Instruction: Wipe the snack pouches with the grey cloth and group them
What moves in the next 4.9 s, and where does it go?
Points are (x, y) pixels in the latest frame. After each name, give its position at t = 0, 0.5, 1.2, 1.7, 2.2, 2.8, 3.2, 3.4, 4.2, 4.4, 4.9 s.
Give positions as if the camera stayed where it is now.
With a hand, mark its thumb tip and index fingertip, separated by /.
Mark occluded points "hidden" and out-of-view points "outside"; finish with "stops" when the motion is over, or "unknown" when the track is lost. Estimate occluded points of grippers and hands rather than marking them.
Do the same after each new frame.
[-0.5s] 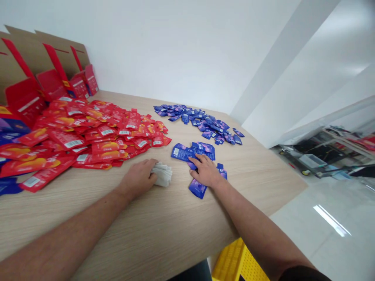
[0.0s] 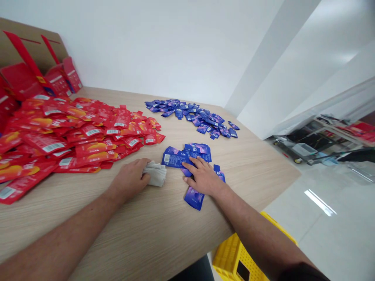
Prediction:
bunch of purple snack pouches: hidden (208, 129) (203, 131) (203, 150) (203, 155) hidden hidden hidden hidden hidden hidden
bunch of purple snack pouches: hidden hidden hidden hidden hidden (188, 121) (190, 125) (190, 129) (186, 139) stops
left hand: (145, 173)/(150, 163) (144, 174)/(150, 166) (144, 175)/(150, 168) (145, 173)/(151, 165) (145, 174)/(151, 166) (144, 178)/(152, 169) (145, 176)/(152, 168) (145, 175)/(152, 166) (145, 177)/(153, 169) stops
right hand: (185, 180)/(183, 164) (203, 136)/(205, 129) (194, 130)/(199, 125) (195, 147)/(196, 139) (191, 132)/(193, 125) (180, 122)/(184, 118) (180, 130)/(184, 125) (180, 133)/(184, 128) (176, 120)/(178, 112) (174, 118)/(178, 112) (176, 121)/(180, 117)

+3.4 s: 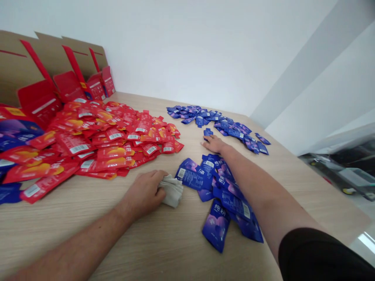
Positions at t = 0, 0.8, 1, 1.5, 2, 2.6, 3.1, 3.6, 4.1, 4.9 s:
bunch of purple snack pouches: (210, 138) (206, 149) (206, 149) (206, 149) (206, 149) hidden hidden hidden hidden hidden
bunch of purple snack pouches: hidden (200, 122) (200, 120) (203, 125) (205, 133) (206, 141) (208, 147) (210, 152) hidden hidden
right hand: (200, 142)/(204, 137) (196, 127)/(200, 119) (194, 124)/(198, 118) (196, 128)/(200, 123) (199, 139)/(201, 135) (205, 140)/(206, 136) unknown

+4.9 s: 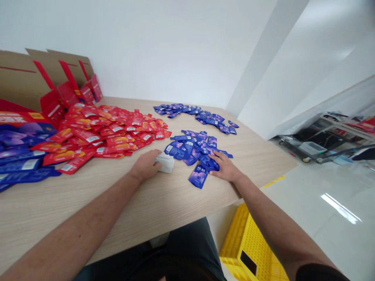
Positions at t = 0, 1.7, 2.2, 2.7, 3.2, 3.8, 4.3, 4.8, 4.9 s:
folded grey cloth: (166, 163) hidden hidden hidden (158, 174) (153, 172) (156, 168) stops
purple snack pouch: hidden (178, 150) (177, 147) (170, 154) (146, 172) (146, 174) (147, 171) (148, 175) (147, 175)
left hand: (158, 162)/(162, 154) (176, 161)/(179, 157) (179, 156)/(179, 158) (166, 149)/(165, 152) (145, 161)/(140, 166) (145, 161)/(143, 165) (145, 161)/(141, 165) (148, 164)/(142, 167) (148, 165)/(142, 167)

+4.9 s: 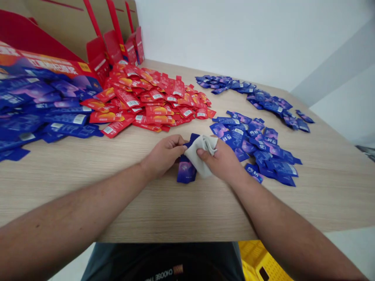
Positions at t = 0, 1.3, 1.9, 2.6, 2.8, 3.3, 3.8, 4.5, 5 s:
folded grey cloth: (200, 153) (199, 155) (190, 169) (207, 146) (204, 150) (208, 144) (196, 162) (222, 134) (198, 154)
purple snack pouch: (187, 162) (190, 149) (187, 146) (194, 174) (193, 176) (194, 172) (190, 161) (199, 160) (185, 156)
left hand: (190, 149)/(182, 150) (187, 145)/(181, 146) (183, 142)/(179, 142) (194, 159)/(187, 161) (192, 159)/(186, 162) (194, 159)/(188, 161) (191, 151)/(184, 149) (194, 150)/(187, 150) (194, 145)/(188, 142)
right hand: (198, 150)/(200, 148) (191, 160)/(195, 153) (187, 168)/(190, 158) (201, 144)/(204, 144) (201, 144)/(203, 144) (202, 143)/(204, 142) (190, 161)/(194, 155) (219, 127)/(217, 124) (193, 149)/(195, 147)

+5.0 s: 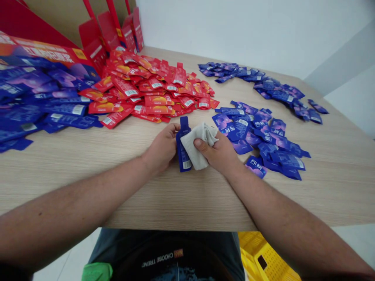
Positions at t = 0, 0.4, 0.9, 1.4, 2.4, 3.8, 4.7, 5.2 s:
folded grey cloth: (198, 144) (202, 140) (206, 138) (203, 141) (201, 141) (199, 147) (195, 150) (203, 149)
purple snack pouch: (185, 147) (191, 146) (195, 157) (194, 161) (193, 162) (191, 157) (191, 136) (186, 130)
left hand: (194, 135)/(187, 132) (190, 137)/(183, 139) (191, 146)/(184, 150) (191, 147)/(186, 149) (189, 146)/(184, 149) (192, 144)/(183, 146) (187, 139)/(180, 139) (181, 129)/(175, 128)
right hand: (193, 139)/(195, 137) (198, 136)/(202, 133) (201, 134)/(205, 131) (198, 136)/(202, 135) (198, 138)/(201, 136) (195, 143)/(198, 139) (189, 156)/(194, 147) (197, 153)/(202, 145)

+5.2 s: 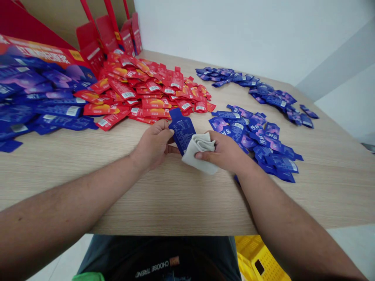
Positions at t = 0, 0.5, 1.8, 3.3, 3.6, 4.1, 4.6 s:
folded grey cloth: (200, 152) (212, 138) (205, 145) (187, 177) (190, 175) (202, 148) (204, 147)
purple snack pouch: (182, 133) (163, 133) hidden hidden hidden hidden hidden
purple snack pouch: hidden hidden hidden (216, 130) (196, 124) (189, 164) (188, 157)
left hand: (178, 132)/(172, 131) (153, 127)/(146, 130) (74, 82)/(75, 85) (216, 126)/(217, 127) (193, 117)/(189, 121) (195, 148)/(193, 148) (192, 144)/(184, 145)
right hand: (193, 156)/(199, 148) (206, 134)/(209, 130) (200, 141)/(204, 140) (181, 180)/(184, 166) (185, 179)/(186, 168) (198, 143)/(201, 140) (199, 142)/(201, 140)

